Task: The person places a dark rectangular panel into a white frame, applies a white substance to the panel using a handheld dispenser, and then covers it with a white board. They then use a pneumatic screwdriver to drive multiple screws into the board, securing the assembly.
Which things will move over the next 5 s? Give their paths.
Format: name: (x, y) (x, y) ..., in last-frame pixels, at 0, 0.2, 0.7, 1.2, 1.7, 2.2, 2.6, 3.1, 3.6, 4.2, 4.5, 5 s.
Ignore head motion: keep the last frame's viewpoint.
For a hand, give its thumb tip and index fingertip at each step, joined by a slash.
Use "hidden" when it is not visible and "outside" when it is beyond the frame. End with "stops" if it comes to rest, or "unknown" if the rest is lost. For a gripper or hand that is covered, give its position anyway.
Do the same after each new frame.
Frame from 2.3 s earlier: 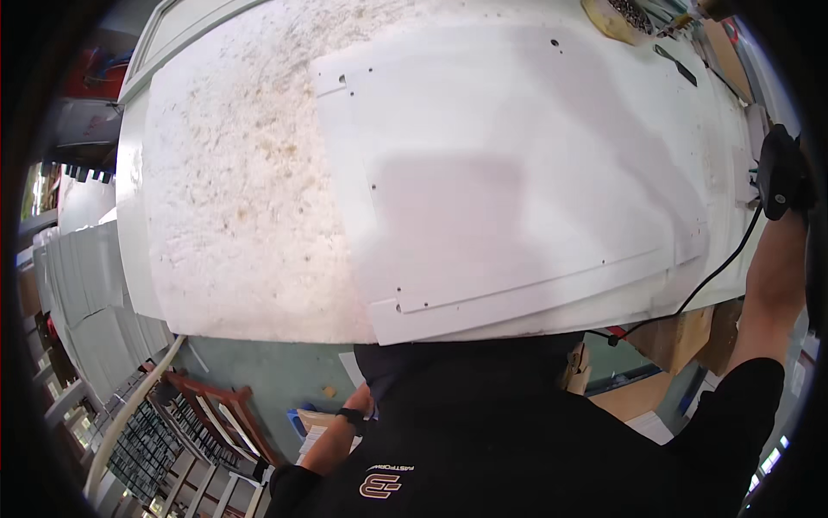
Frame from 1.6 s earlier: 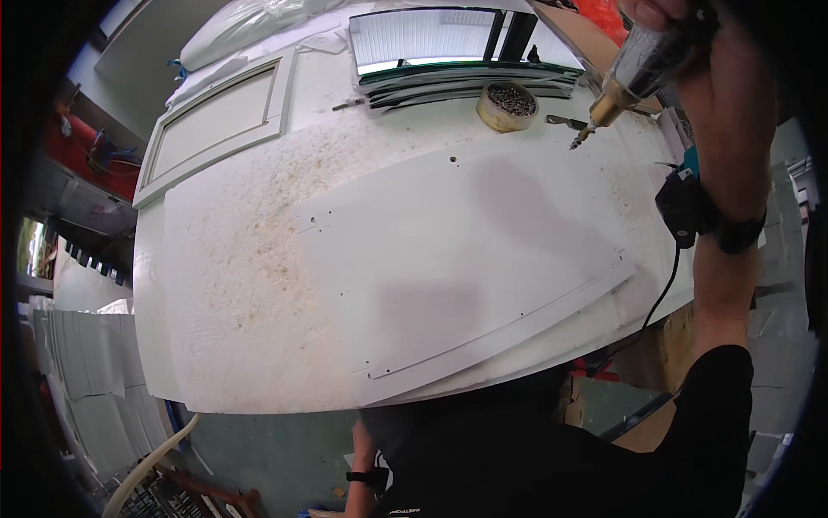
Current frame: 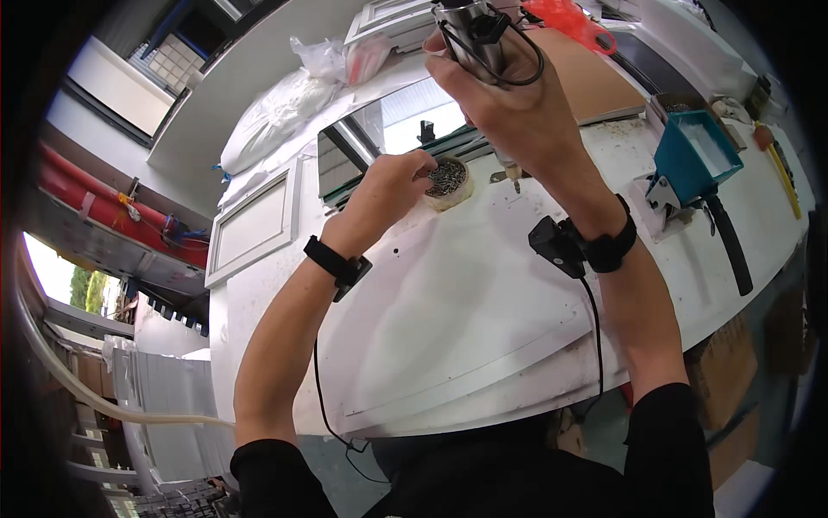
silver pneumatic screwdriver: (474, 45) (484, 50) (503, 68) (515, 109) (501, 137) (538, 178) (606, 261) (557, 282) (582, 292) (619, 249) (613, 255) (608, 265)
small metal screw: hidden hidden hidden hidden hidden hidden (477, 317) (492, 336) (504, 357) (559, 322) stops
left hand: (425, 184)/(427, 169) (437, 186)/(443, 168) (437, 181)/(436, 177) (434, 179)/(438, 171) (444, 258)/(444, 251) (438, 270)/(438, 261) (471, 326)/(471, 323) (488, 346)/(486, 343) (508, 346)/(509, 343) (546, 319)/(551, 311) (543, 320)/(552, 313) (538, 325)/(550, 305)
right hand: (439, 63)/(457, 73) (443, 58)/(459, 65) (467, 55)/(466, 59) (465, 42)/(459, 41) (445, 54)/(437, 55) (487, 102)/(482, 102) (622, 128)/(601, 149) (557, 159)/(543, 175) (579, 221)/(556, 195) (562, 237)/(559, 221) (546, 258)/(546, 245) (528, 290)/(533, 274)

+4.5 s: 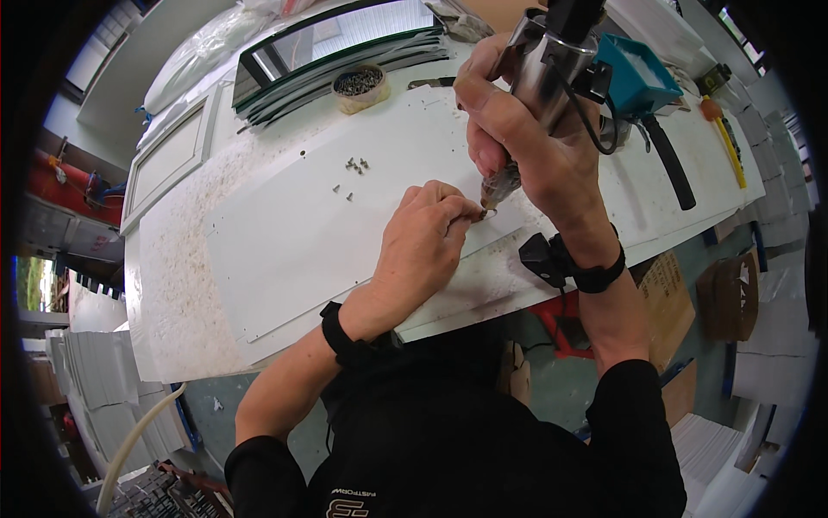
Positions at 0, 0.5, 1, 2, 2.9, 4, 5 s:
silver pneumatic screwdriver: (541, 97) (536, 114) (514, 123) (513, 73) (568, 65) (587, 36) (557, 29)
beige air hose: (132, 436) (132, 436) (132, 436) (74, 171) (203, 96) (219, 76) (219, 76)
left hand: (463, 223)/(473, 216) (458, 226)/(471, 203) (199, 376)/(193, 388) (73, 232)/(74, 238) (147, 183)/(147, 167) (267, 304)/(260, 290) (369, 88)/(369, 85)
right hand: (462, 94)/(462, 90) (442, 136)/(449, 125) outside (456, 38)/(455, 29) (570, 10)/outside (572, 5)/outside outside

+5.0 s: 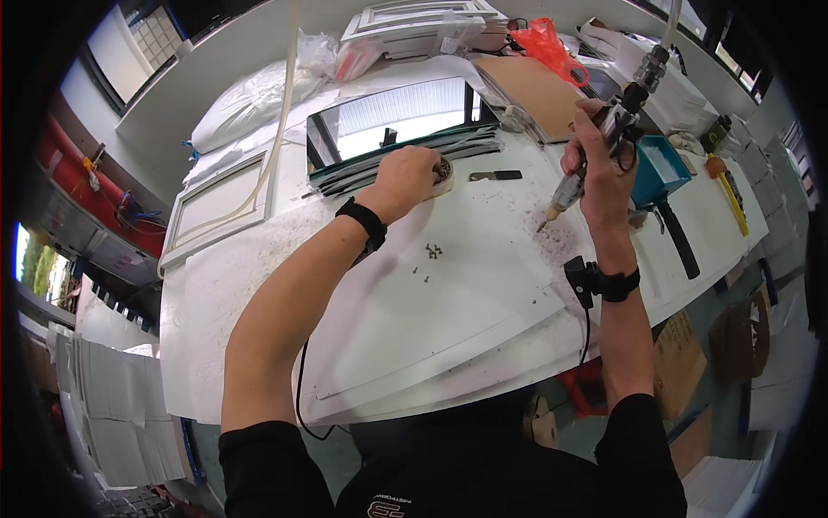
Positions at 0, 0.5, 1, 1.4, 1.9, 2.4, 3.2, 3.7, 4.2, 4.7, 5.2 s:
silver pneumatic screwdriver: (600, 145) (603, 153) (595, 161) (606, 159) (581, 126) (564, 111) (557, 117) (522, 102) (497, 105) (486, 111) (482, 113)
small metal screw: hidden hidden hidden (492, 173) (485, 189) (457, 217) (463, 225) (473, 205) stops
left hand: (431, 174)/(430, 170) (428, 171)/(429, 170) (434, 174)/(431, 166) (468, 180)/(463, 178) (464, 188)/(470, 181) (458, 203)/(462, 186) (463, 210)/(466, 192) (464, 204)/(470, 189) (456, 202)/(464, 188) (454, 203)/(462, 183) (447, 226)/(460, 199)
right hand: (578, 115)/(576, 105) (585, 125)/(581, 113) (586, 128)/(582, 118) (600, 124)/(596, 111) (599, 67)/(581, 49) (573, 69)/(553, 65) (565, 72)/(547, 60) (493, 67)/(492, 64) (465, 80)/(465, 81) (447, 102)/(459, 112) (447, 108)/(450, 113)

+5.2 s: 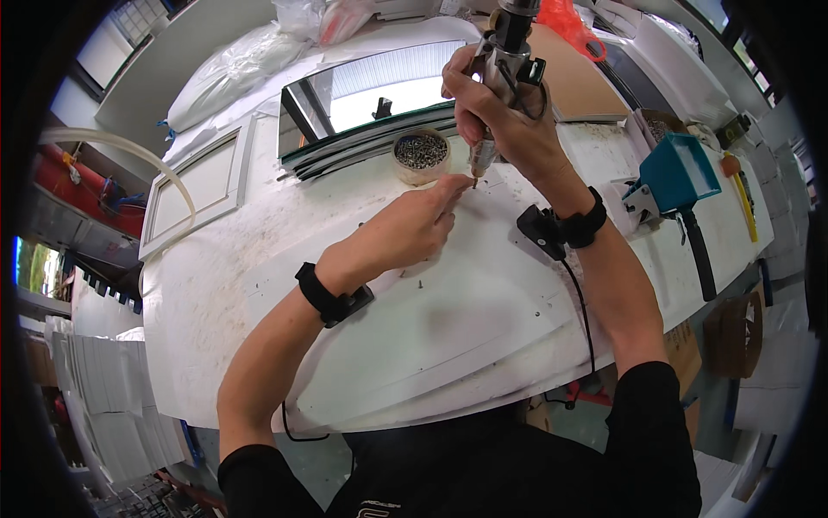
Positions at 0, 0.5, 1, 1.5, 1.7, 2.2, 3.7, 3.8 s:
silver pneumatic screwdriver: (498, 91) (554, 86) (591, 145) (580, 207) (436, 307) (244, 353) (226, 422) (227, 422)
small metal screw: hidden hidden hidden (380, 193) (327, 292) (343, 321) (324, 397) (324, 397)
left hand: (446, 219)/(462, 187) (426, 157)/(427, 148) (436, 147)/(431, 143) (354, 220)/(354, 216) (298, 320)/(298, 315) (290, 365)/(288, 346) (330, 418)/(309, 399) (330, 417)/(310, 399)
right hand: (453, 83)/(455, 88) (539, 31)/(517, 35) (593, 53)/(575, 71) (638, 115)/(572, 94) (531, 176)/(404, 155) (172, 291)/(174, 277) (207, 430)/(212, 411) (208, 431)/(213, 412)

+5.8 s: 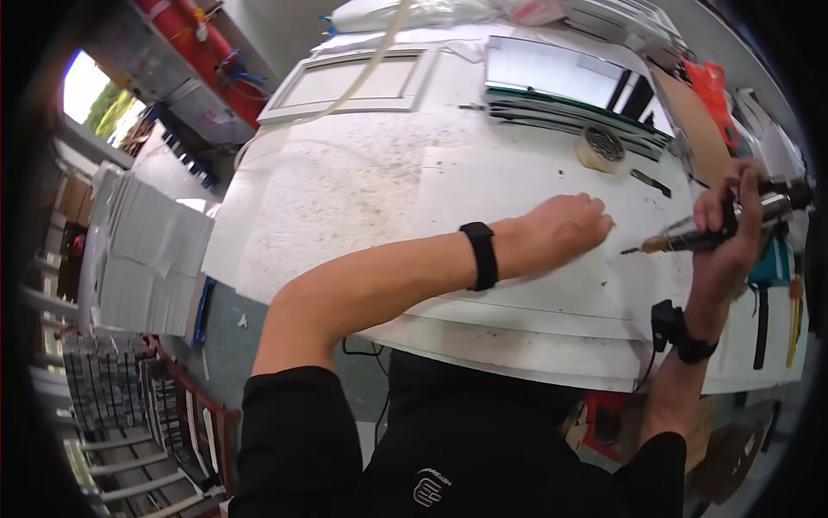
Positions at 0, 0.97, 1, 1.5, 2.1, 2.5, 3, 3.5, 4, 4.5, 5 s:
silver pneumatic screwdriver: (724, 220) (726, 220) (725, 221) (734, 233) (702, 177) (652, 139) (570, 92) (474, 63) (471, 72) (468, 73) (668, 137)
small metal screw: hidden (569, 242) (569, 242) (554, 236) (535, 228) (515, 226) (488, 187) (469, 160) (461, 157) (463, 162) (467, 161)
left hand: (590, 234)/(593, 230) (547, 211)/(553, 198) (550, 217)/(557, 203) (567, 245)/(570, 238) (531, 228)/(526, 217) (510, 219)/(504, 206) (486, 192)/(482, 177) (454, 163)/(461, 152) (450, 180)/(458, 155) (450, 196)/(456, 163) (536, 261)/(544, 246)
right hand: (754, 182)/(738, 170) (750, 175)/(730, 163) (750, 175)/(730, 162) (758, 188)/(737, 178) (746, 128)/(714, 107) (700, 77)/(662, 72) outside/(567, 12) (427, 18)/(433, 24) (428, 28)/(440, 47) (422, 46)/(435, 66) (696, 23)/(661, 47)

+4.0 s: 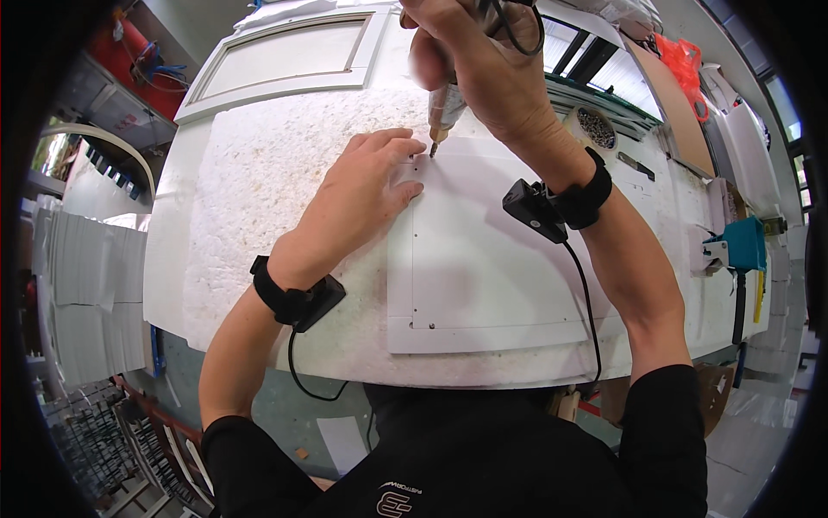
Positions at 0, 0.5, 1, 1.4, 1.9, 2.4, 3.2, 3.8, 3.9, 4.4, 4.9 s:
silver pneumatic screwdriver: (463, 52) (458, 54) (706, 168) (741, 265) (740, 283) (744, 291) (746, 306) (742, 300) (744, 302) (756, 305) (755, 297)
small metal screw: hidden hidden (620, 299) (620, 299) (614, 307) (608, 316) (624, 313) (632, 313) (634, 313) (688, 313) (684, 307)
left hand: (412, 179)/(418, 147) (415, 199)/(416, 157) (528, 270)/(537, 252) (613, 302)/(613, 290) (594, 303)/(603, 298) (595, 312)/(605, 304) (615, 313)/(611, 304) (624, 313)/(621, 299) (626, 313)/(623, 298) (641, 300)/(644, 288) (639, 296)/(646, 285)
right hand: outside/(416, 16) (392, 14)/(408, 41) unknown

